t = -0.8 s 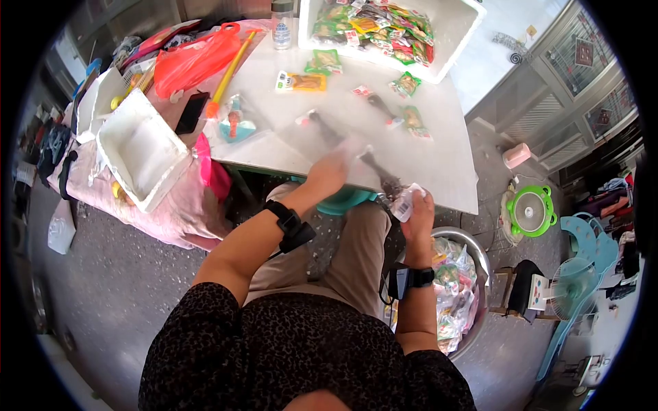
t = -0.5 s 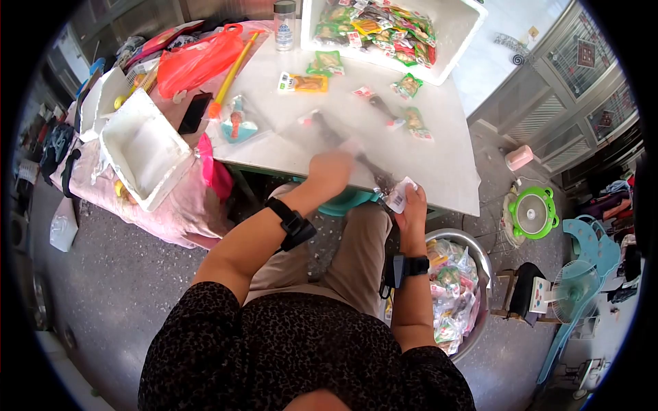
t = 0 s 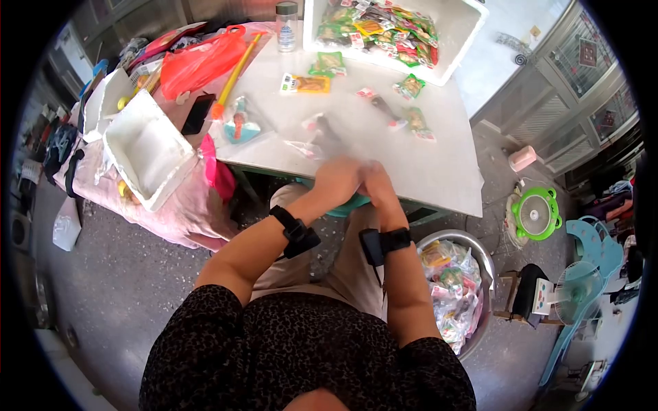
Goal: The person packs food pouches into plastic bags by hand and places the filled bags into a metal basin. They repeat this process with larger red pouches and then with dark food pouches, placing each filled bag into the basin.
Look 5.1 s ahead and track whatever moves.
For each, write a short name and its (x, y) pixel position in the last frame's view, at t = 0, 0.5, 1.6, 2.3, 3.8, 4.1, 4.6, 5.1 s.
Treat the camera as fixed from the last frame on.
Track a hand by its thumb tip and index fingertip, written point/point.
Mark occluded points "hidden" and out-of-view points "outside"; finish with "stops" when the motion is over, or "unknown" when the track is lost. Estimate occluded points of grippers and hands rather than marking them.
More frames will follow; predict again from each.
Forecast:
dark food pouch: (327, 157) (309, 143) (302, 135) (307, 143) (312, 142) (312, 141) hidden hidden
dark food pouch: (381, 107) (381, 107) (397, 116) (385, 224) (380, 207) (370, 189) (347, 160) (338, 144)
left hand: (357, 175)/(357, 171) (344, 180)/(343, 177) (351, 168)/(347, 152) (364, 236)/(362, 235) (348, 177)/(346, 175) (348, 175)/(347, 174) (348, 180)/(350, 177) (352, 183)/(354, 178)
right hand: (364, 168)/(361, 167) (369, 164)/(367, 164) (407, 133)/(403, 131) (418, 214)/(411, 204) (400, 219)/(395, 212) (392, 199)/(387, 195) (368, 174)/(363, 178) (360, 163)/(355, 166)

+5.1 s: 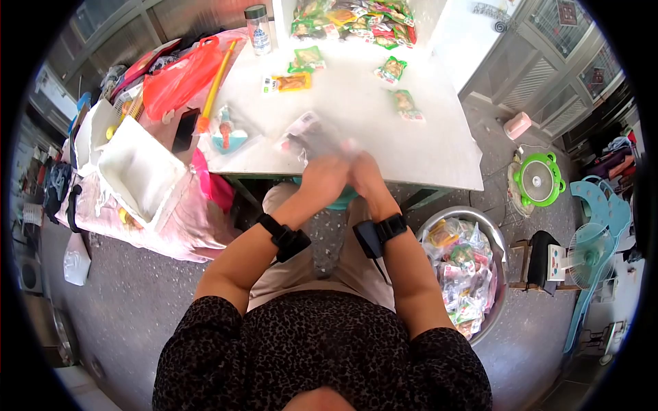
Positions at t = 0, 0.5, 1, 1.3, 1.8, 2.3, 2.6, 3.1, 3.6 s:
clear plastic bag with dark pouches: (316, 141) (324, 151) (338, 162) (487, 240) (490, 286) (454, 263) (454, 263) hidden hidden
left hand: (344, 175)/(345, 170) (318, 214)/(320, 195) (281, 222)/(284, 210) (277, 223)/(279, 210) (277, 223)/(279, 212) (272, 222)/(271, 213) (261, 215)/(258, 205) (150, 197)/(142, 188) (151, 194)/(149, 193)
right hand: (349, 153)/(346, 157) (348, 165)/(343, 168) (360, 169)/(361, 164) (476, 245)/(477, 236) (483, 291)/(484, 288) (485, 278)/(484, 279) (456, 220)/(460, 215) (373, 210)/(378, 198) unknown

